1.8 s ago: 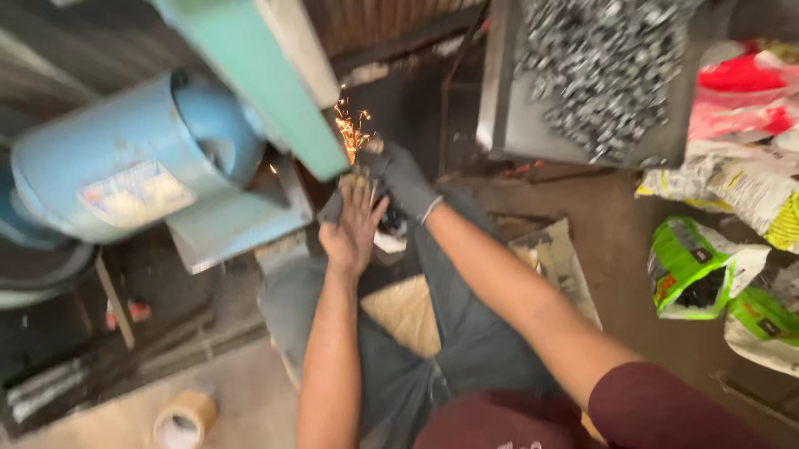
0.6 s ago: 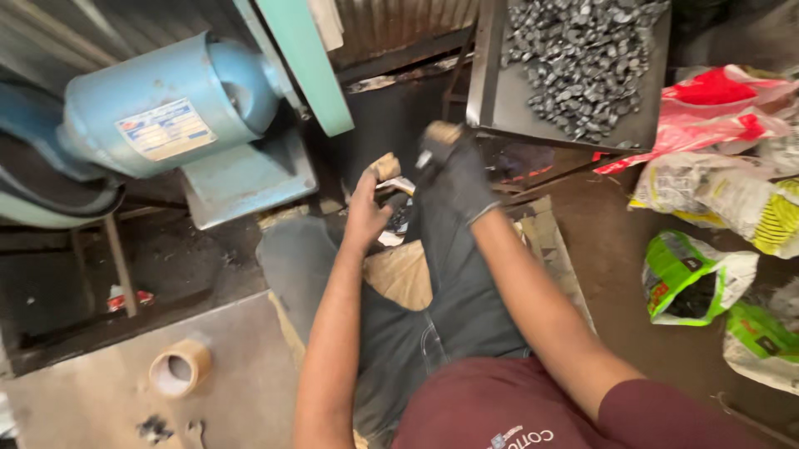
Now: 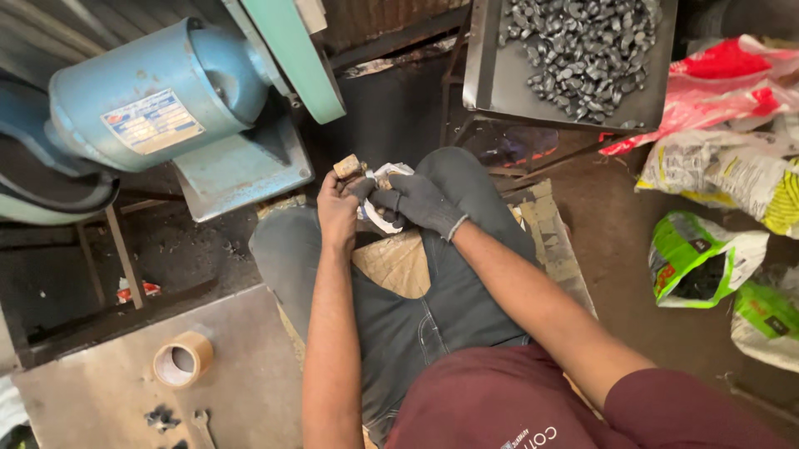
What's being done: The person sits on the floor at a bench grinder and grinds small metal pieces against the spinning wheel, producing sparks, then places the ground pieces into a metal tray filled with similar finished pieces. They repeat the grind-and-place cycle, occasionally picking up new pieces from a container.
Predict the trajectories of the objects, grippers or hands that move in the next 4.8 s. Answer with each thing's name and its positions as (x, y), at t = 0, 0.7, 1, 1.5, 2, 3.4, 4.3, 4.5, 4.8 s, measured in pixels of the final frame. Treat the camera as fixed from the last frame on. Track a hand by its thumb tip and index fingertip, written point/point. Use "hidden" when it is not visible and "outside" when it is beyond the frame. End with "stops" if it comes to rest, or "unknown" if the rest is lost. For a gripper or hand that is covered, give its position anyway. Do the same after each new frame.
small metal piece: (370, 182) (354, 146) (354, 157) (346, 144) (353, 163) (342, 147) (354, 133) (346, 129) hidden
left hand: (363, 188)/(354, 166) (334, 164)/(347, 146) (345, 171)/(354, 160) (344, 163)/(344, 148) (341, 176)/(346, 172) (339, 166)/(339, 164) (335, 158)/(352, 141) (325, 162)/(342, 144) (363, 194)/(360, 181)
right hand: (377, 196)/(378, 199) (348, 149)/(352, 152) (357, 170)/(365, 166) (354, 156)/(351, 151) (362, 159)/(358, 149) (347, 148)/(352, 147) (358, 118)/(355, 121) (359, 125)/(357, 120) (468, 66)/(476, 66)

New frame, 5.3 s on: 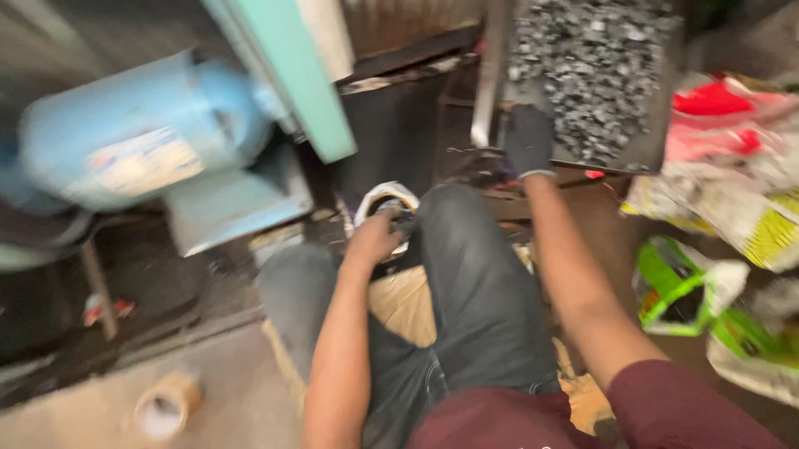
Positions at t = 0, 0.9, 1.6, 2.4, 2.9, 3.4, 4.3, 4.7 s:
small metal piece: hidden (384, 198) (357, 198) (359, 191) (353, 164) (360, 170) (358, 184) (345, 166)
left hand: (398, 234)/(397, 212) (383, 212)/(381, 185) (347, 201)/(338, 201) (345, 208)/(352, 190) (355, 184)/(345, 167) (344, 186)/(342, 169) (342, 201)/(340, 187) (338, 187)/(337, 179)
right hand: (507, 116)/(507, 108) (403, 205)/(404, 196) (364, 214)/(362, 212) (359, 205)/(364, 202) (362, 183)/(360, 174) (373, 165)/(365, 162) (363, 194)/(364, 191) (350, 173)/(355, 165)

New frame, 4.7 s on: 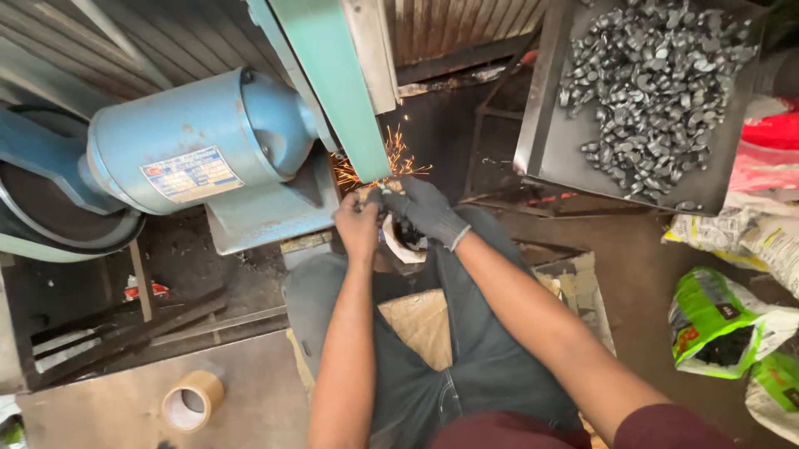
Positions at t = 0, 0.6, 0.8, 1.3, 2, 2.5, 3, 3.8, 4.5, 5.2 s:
small metal piece: hidden hidden hidden hidden (483, 181) (408, 226) (380, 209) (392, 206) (402, 208) (394, 195)
left hand: (372, 206)/(372, 197) (377, 202)/(388, 195) (370, 209)/(390, 184) (397, 235)/(397, 222) (415, 235)/(421, 220) (399, 236)/(392, 211) (362, 220)/(367, 210) (378, 223)/(386, 208) (384, 223)/(388, 221) (375, 216)/(378, 195)
right hand: (387, 196)/(391, 186) (405, 186)/(403, 181) (401, 163)/(396, 163) (527, 127)/(537, 122) (486, 197)/(497, 177) (416, 241)/(422, 231) (385, 228)/(392, 231) (391, 222)/(402, 220) (401, 224)/(396, 202) (404, 206)/(399, 190)

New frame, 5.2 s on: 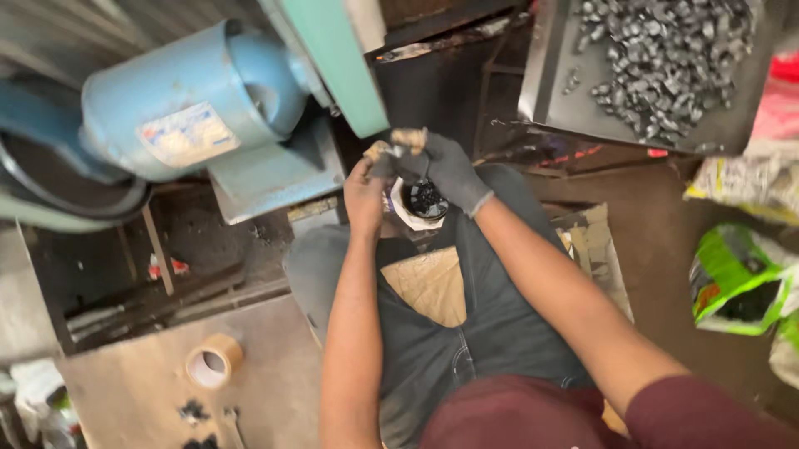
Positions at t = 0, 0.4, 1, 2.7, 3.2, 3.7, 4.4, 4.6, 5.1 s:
small metal piece: hidden hidden hidden hidden (406, 168) (388, 158) (399, 161) (392, 163) (388, 130)
left hand: (378, 174)/(380, 153) (375, 179)/(374, 165) (373, 172)/(371, 160) (452, 162)/(455, 136) (405, 170)/(389, 139) (378, 163)/(380, 161) (385, 181)/(386, 182) (381, 171)/(385, 175) (366, 163)/(383, 144)
right hand: (406, 159)/(401, 144) (396, 174)/(396, 170) (393, 158)/(392, 144) unknown

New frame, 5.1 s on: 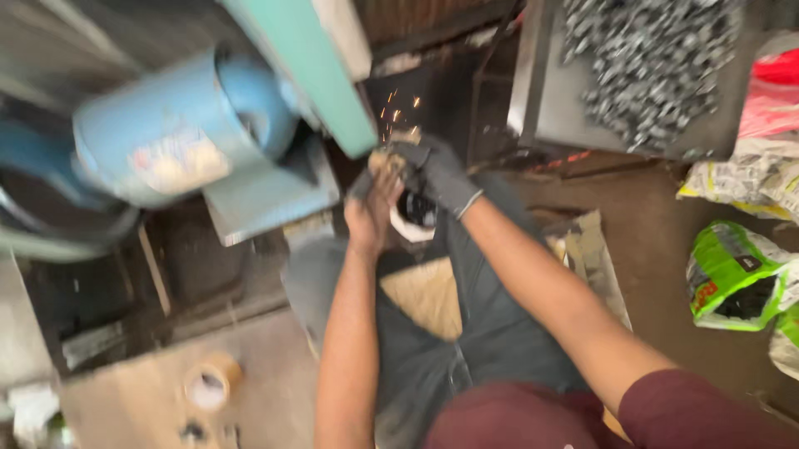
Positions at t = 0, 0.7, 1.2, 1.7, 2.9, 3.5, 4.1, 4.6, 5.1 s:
small metal piece: (386, 148) (375, 164) (390, 173) (386, 150) hidden hidden hidden hidden hidden
small metal piece: hidden hidden hidden hidden (429, 203) (388, 198) (377, 162) (385, 165) (399, 183)
left hand: (365, 181)/(381, 162) (368, 176)/(364, 176) (373, 186)/(375, 180) (362, 188)/(379, 162) (420, 223)/(416, 199) (372, 219)/(363, 194) (364, 187)/(375, 169) (375, 190)/(372, 170) (385, 196)/(386, 197)
right hand: (400, 150)/(395, 143) (380, 168)/(382, 162) (396, 180)/(398, 160) (391, 136)/(389, 134) (435, 194)/(426, 180) (403, 229)/(404, 226) (374, 173)/(373, 170) (384, 176)/(386, 176) (404, 192)/(396, 176)

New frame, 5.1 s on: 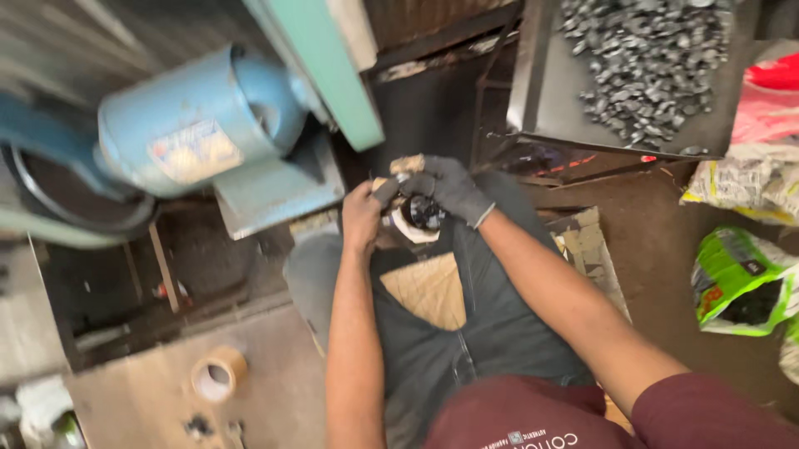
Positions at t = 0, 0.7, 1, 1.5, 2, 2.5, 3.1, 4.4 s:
small metal piece: (402, 177) (394, 170) (393, 176) (381, 162) (390, 164) (390, 163) hidden hidden
left hand: (388, 191)/(389, 192) (380, 196)/(378, 178) (377, 197)/(376, 183) (372, 182)/(367, 177) (381, 178)/(389, 176) (370, 188)/(380, 177) (427, 204)/(430, 178) (363, 186)/(373, 177)
right hand: (406, 185)/(399, 170) (402, 180)/(397, 163) (399, 190)/(400, 181) (386, 172)/(388, 167) (404, 159)/(402, 153) (412, 154)/(409, 144) (534, 99)/(545, 89) (382, 182)/(384, 184)

